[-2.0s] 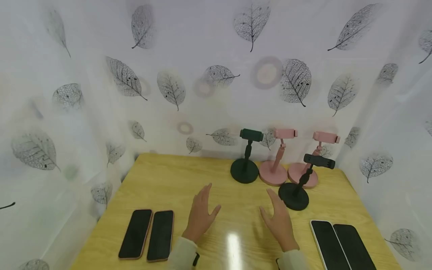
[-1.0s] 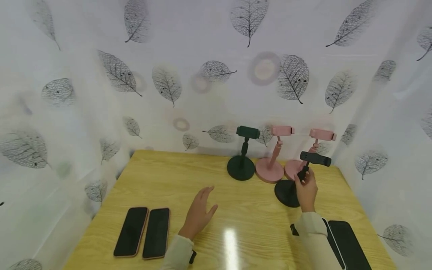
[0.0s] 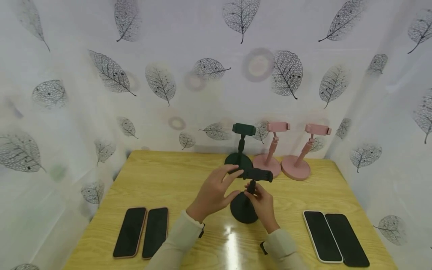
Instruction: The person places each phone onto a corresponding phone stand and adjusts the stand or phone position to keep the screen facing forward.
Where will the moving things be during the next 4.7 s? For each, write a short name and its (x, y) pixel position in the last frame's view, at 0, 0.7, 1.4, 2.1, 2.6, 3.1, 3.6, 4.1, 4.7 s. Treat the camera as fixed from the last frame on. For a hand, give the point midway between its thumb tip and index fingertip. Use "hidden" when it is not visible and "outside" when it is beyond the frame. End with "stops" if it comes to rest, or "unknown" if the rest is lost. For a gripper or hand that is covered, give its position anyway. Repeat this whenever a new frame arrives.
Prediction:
black phone stand: (250, 192) (240, 196) (238, 200) (236, 200) (236, 199) (236, 199) (234, 199) (228, 196) (226, 195)
phone in pink case: (155, 233) (155, 233) (155, 233) (155, 233) (156, 229) (157, 232) (162, 232) (174, 231) (188, 213)
left hand: (241, 182) (254, 180) (251, 182) (230, 184) (175, 219) (161, 227) (166, 225) (174, 227) (188, 209)
right hand: (246, 189) (237, 191) (234, 195) (232, 198) (231, 199) (230, 199) (229, 199) (223, 197) (221, 196)

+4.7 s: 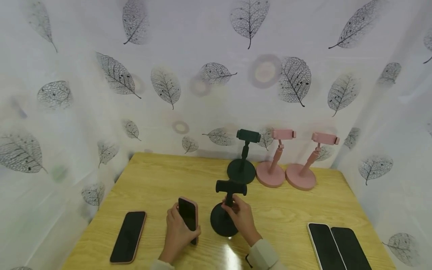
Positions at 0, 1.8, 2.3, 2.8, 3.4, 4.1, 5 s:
black phone stand: (228, 202) hidden hidden hidden (231, 230) stops
phone in pink case: (189, 220) (233, 190) (233, 189) (232, 189) (232, 189) (229, 190) (233, 189)
left hand: (188, 215) (233, 181) (233, 179) (232, 179) (233, 180) (230, 180) (231, 184)

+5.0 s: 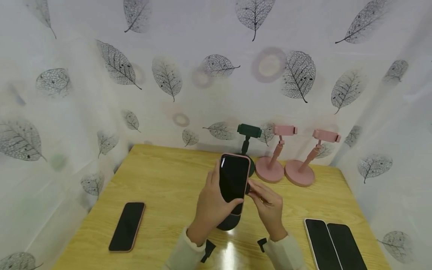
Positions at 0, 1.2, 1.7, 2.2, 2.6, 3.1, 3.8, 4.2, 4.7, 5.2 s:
black phone stand: (229, 222) (225, 219) (217, 209) (197, 181) (194, 163) (194, 160) (195, 153) stops
dark green phone stand: (246, 147) (246, 147) (246, 147) (244, 149) (246, 151) (240, 174) (234, 206) (233, 211) (231, 210) (232, 207)
phone in pink case: (234, 184) (233, 184) (220, 175) (195, 150) (191, 133) (191, 131) (191, 125) stops
left hand: (231, 179) (228, 196) (214, 189) (194, 163) (190, 149) unknown
right hand: (248, 188) (236, 215) (244, 198) (246, 146) (243, 148) (236, 172) (229, 199) (229, 202) (228, 204) (225, 203)

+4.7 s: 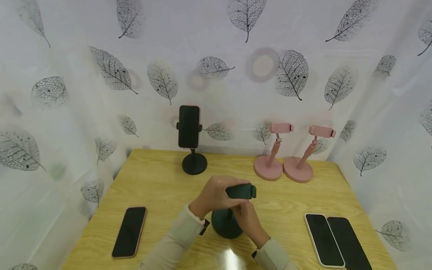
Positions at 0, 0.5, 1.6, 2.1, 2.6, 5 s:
dark green phone stand: (232, 208) (232, 206) (232, 206) (231, 205) (222, 198) hidden
phone in pink case: (129, 232) (129, 232) (131, 230) (138, 230) (169, 220) (232, 183)
left hand: (249, 193) (206, 183) (133, 227) (139, 230) (167, 219) (228, 179)
right hand: (229, 204) (226, 202) (225, 203) (223, 202) (216, 196) unknown

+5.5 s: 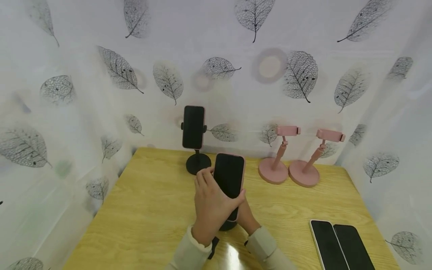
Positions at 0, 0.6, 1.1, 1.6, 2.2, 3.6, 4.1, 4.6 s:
dark green phone stand: hidden (230, 224) (229, 225) (228, 224) (228, 222) (218, 221) (223, 216) (226, 173)
phone in pink case: (228, 186) (229, 187) (229, 187) (227, 186) (227, 186) (224, 188) (226, 182) (229, 144)
left hand: (229, 180) (230, 179) (230, 179) (229, 179) (231, 179) (212, 181) (225, 191) (227, 155)

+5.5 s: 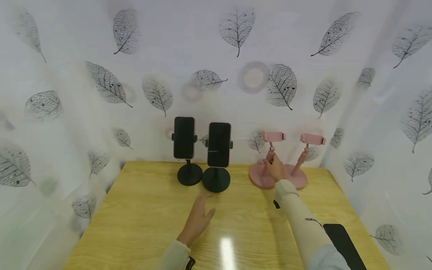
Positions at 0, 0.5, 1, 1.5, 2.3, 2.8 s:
pink phone stand: (269, 159) (263, 183) (237, 209) (227, 215) stops
left hand: (213, 201) (216, 207) (237, 205) (234, 212) stops
right hand: (266, 158) (258, 182) (234, 209) (231, 218) (218, 195) (218, 193)

